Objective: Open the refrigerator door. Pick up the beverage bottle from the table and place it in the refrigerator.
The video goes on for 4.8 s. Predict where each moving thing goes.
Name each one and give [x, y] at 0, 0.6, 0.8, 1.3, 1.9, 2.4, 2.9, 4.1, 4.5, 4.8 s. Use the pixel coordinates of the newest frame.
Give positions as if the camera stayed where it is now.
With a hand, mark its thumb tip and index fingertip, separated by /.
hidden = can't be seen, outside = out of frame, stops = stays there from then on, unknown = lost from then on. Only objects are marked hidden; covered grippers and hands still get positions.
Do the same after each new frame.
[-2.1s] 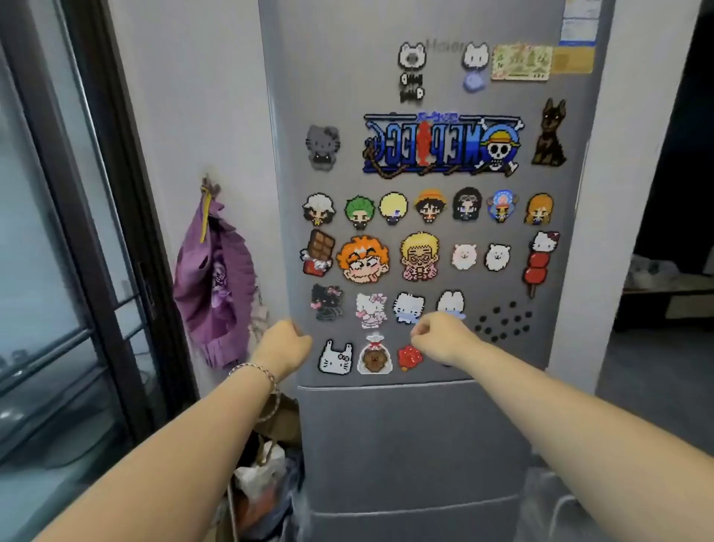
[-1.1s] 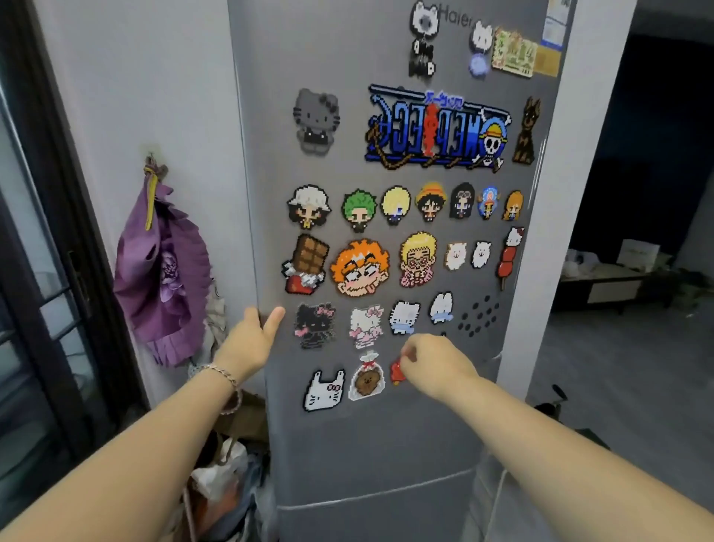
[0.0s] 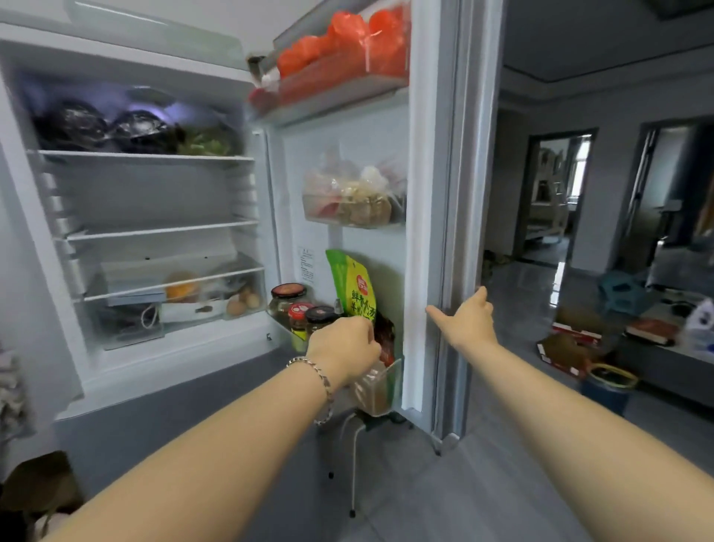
gray refrigerator door with magnets: [374, 212] [386, 203] [383, 201] [353, 207] stops
left hand: [372, 336]/[370, 343] [422, 293]/[419, 299] [432, 290]/[427, 296] [557, 338]/[543, 340] unknown
right hand: [429, 302]/[484, 283] [476, 272]/[504, 256] [477, 273]/[504, 257] [608, 377]/[609, 381] unknown

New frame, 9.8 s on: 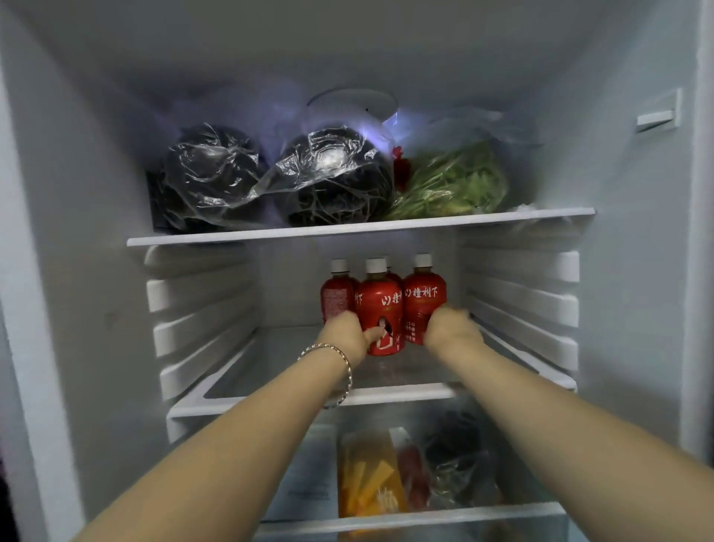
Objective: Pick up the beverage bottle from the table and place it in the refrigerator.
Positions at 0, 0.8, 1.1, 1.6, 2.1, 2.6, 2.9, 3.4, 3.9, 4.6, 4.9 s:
left hand: [382, 328]/[356, 333] outside unknown
right hand: [432, 328]/[448, 312] outside unknown

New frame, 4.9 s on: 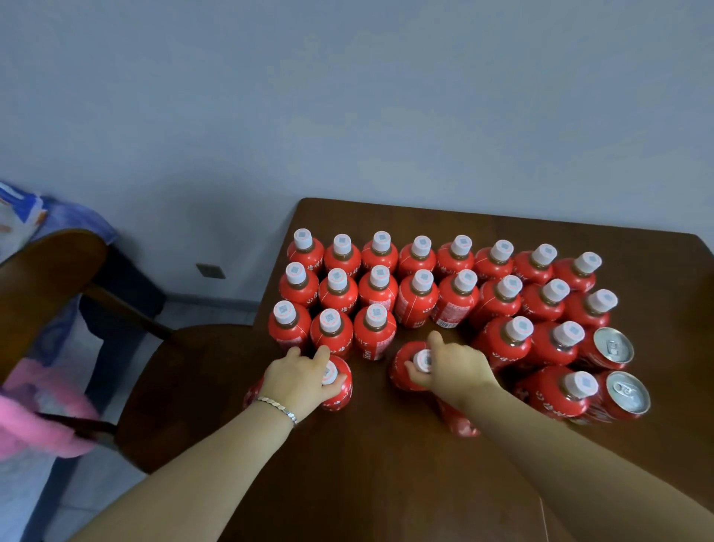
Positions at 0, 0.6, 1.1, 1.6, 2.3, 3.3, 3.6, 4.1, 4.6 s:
red juice bottle with white cap: [257, 394] outside hidden hidden hidden hidden hidden hidden hidden
red juice bottle with white cap: [336, 383] [361, 482] hidden hidden hidden hidden hidden hidden hidden
red juice bottle with white cap: [411, 367] [412, 427] hidden hidden hidden hidden hidden hidden hidden
red juice bottle with white cap: [459, 416] [506, 481] hidden hidden hidden hidden hidden hidden hidden
left hand: [345, 365]/[329, 332] [374, 473]/[301, 452] unknown
right hand: [404, 351]/[428, 340] [418, 451]/[416, 384] unknown

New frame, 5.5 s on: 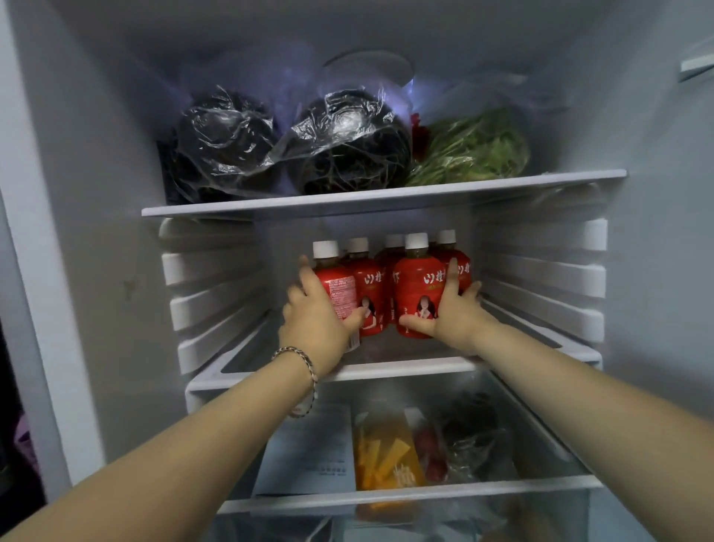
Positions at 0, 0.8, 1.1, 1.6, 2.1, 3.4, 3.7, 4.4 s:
red juice bottle with white cap: [335, 296] [314, 302] stops
left hand: [363, 306]/[301, 252] [486, 434]/[468, 443] unknown
right hand: [396, 321]/[453, 257] [556, 457]/[567, 488] unknown

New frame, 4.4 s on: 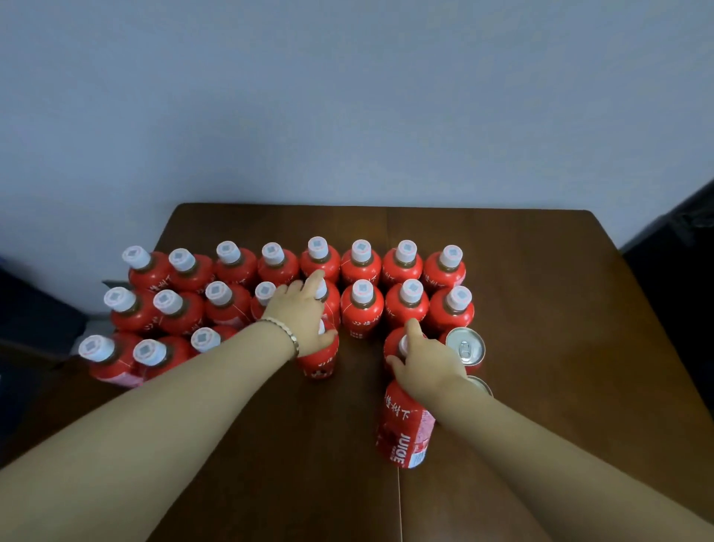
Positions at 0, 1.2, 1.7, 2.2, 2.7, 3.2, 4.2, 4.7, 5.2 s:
red juice bottle with white cap: [318, 352] [344, 463] outside hidden hidden hidden hidden hidden hidden
red juice bottle with white cap: [327, 304] [309, 377] hidden hidden hidden hidden hidden hidden hidden
red juice bottle with white cap: [398, 348] [388, 363] outside hidden hidden hidden hidden hidden hidden
red juice bottle with white cap: [405, 425] [415, 459] hidden hidden hidden hidden hidden hidden hidden
left hand: [337, 327]/[317, 307] [345, 403]/[310, 389] outside unknown
right hand: [391, 348]/[407, 316] [391, 376]/[402, 337] outside unknown

